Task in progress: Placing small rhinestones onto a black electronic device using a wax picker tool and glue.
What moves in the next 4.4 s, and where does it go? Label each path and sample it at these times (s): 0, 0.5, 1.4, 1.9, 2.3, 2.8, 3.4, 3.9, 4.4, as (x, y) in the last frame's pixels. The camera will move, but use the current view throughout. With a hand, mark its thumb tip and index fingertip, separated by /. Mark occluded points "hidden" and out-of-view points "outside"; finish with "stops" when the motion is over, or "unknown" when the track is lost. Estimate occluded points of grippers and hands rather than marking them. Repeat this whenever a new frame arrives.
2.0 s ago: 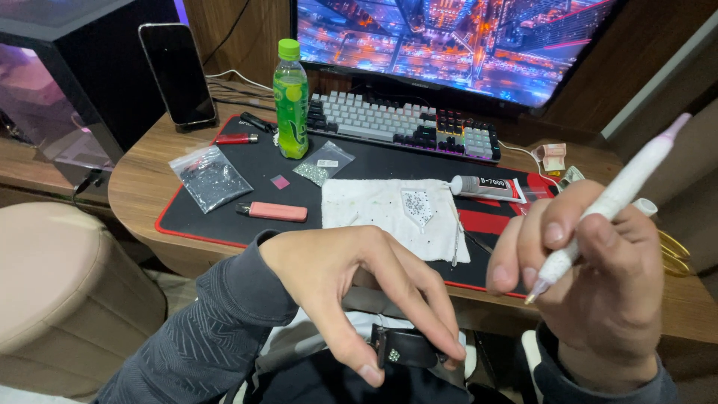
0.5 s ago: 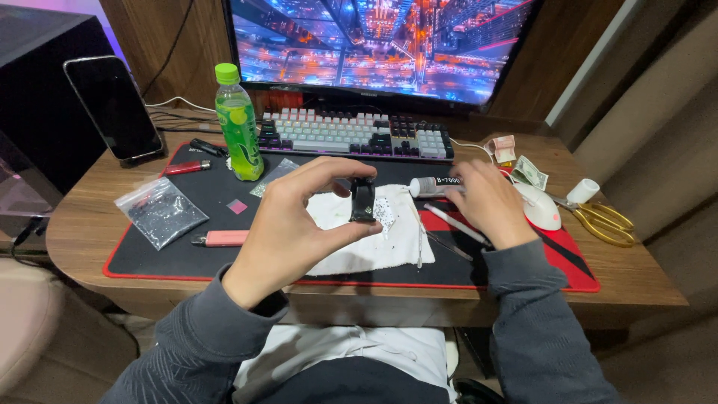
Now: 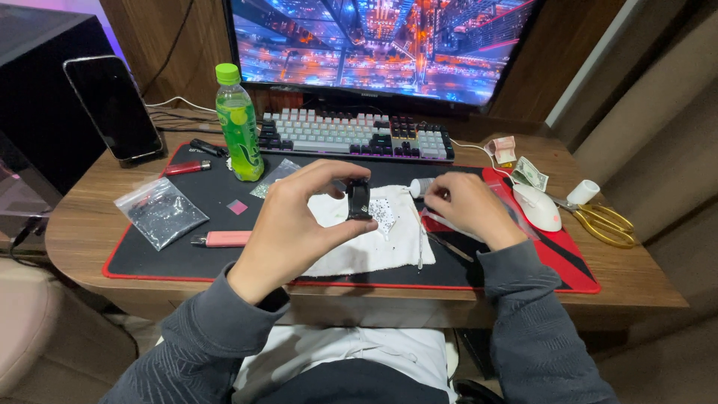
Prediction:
black electronic device with rhinestones: (358, 199) (361, 202) (362, 203) (367, 202) (393, 240) (355, 200) (343, 185) (348, 188) (351, 192)
cotton swab: hidden (415, 197) (415, 175) (426, 163) (461, 227) (451, 185) hidden hidden hidden
left hand: (375, 225)/(370, 177) (377, 228)/(372, 181) (378, 229)/(372, 184) (386, 229)/(376, 178) (416, 285)/(407, 203) (383, 232)/(366, 166) (366, 212)/(350, 151) (372, 216)/(355, 155) (376, 221)/(360, 158)
right hand: (431, 197)/(429, 204) (421, 203)/(424, 212) (412, 175)/(416, 177) (420, 163)/(424, 161) (451, 228)/(462, 224) (451, 185)/(459, 185) (360, 238)/(366, 235) (362, 238)/(377, 239) (368, 242)/(378, 244)

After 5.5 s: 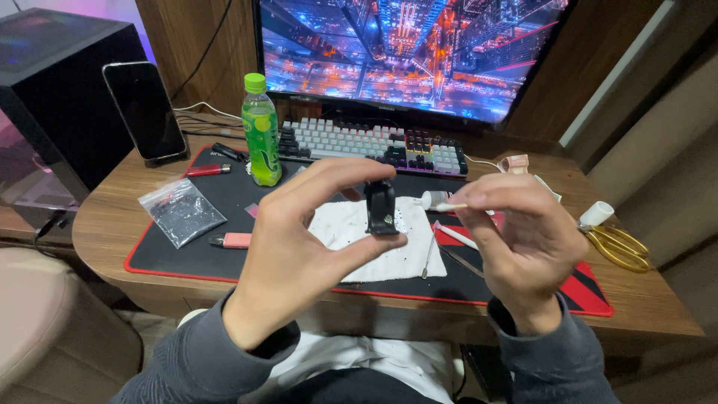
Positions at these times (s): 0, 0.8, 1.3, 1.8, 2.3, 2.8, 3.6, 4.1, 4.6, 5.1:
black electronic device with rhinestones: (380, 208) (418, 271) (418, 275) (418, 277) (415, 274) (416, 276) (418, 279) stops
cotton swab: (467, 205) (479, 279) (473, 281) (470, 281) (468, 279) (485, 281) (464, 290) stops
left hand: (405, 236)/(392, 175) (447, 323)/(434, 227) (448, 326)/(432, 230) (444, 324)/(432, 230) (445, 319)/(431, 229) (447, 325)/(429, 230) (442, 329)/(431, 233) (444, 326)/(430, 230) (445, 329)/(432, 230) (447, 333)/(434, 234)
right hand: (463, 204)/(476, 203) (481, 279)/(477, 270) (474, 282)/(474, 274) (469, 281)/(472, 273) (464, 279)/(468, 274) (481, 281)/(485, 273) (471, 293)/(473, 280) (468, 302)/(474, 286) (474, 301)/(486, 286) (475, 300)/(480, 286)

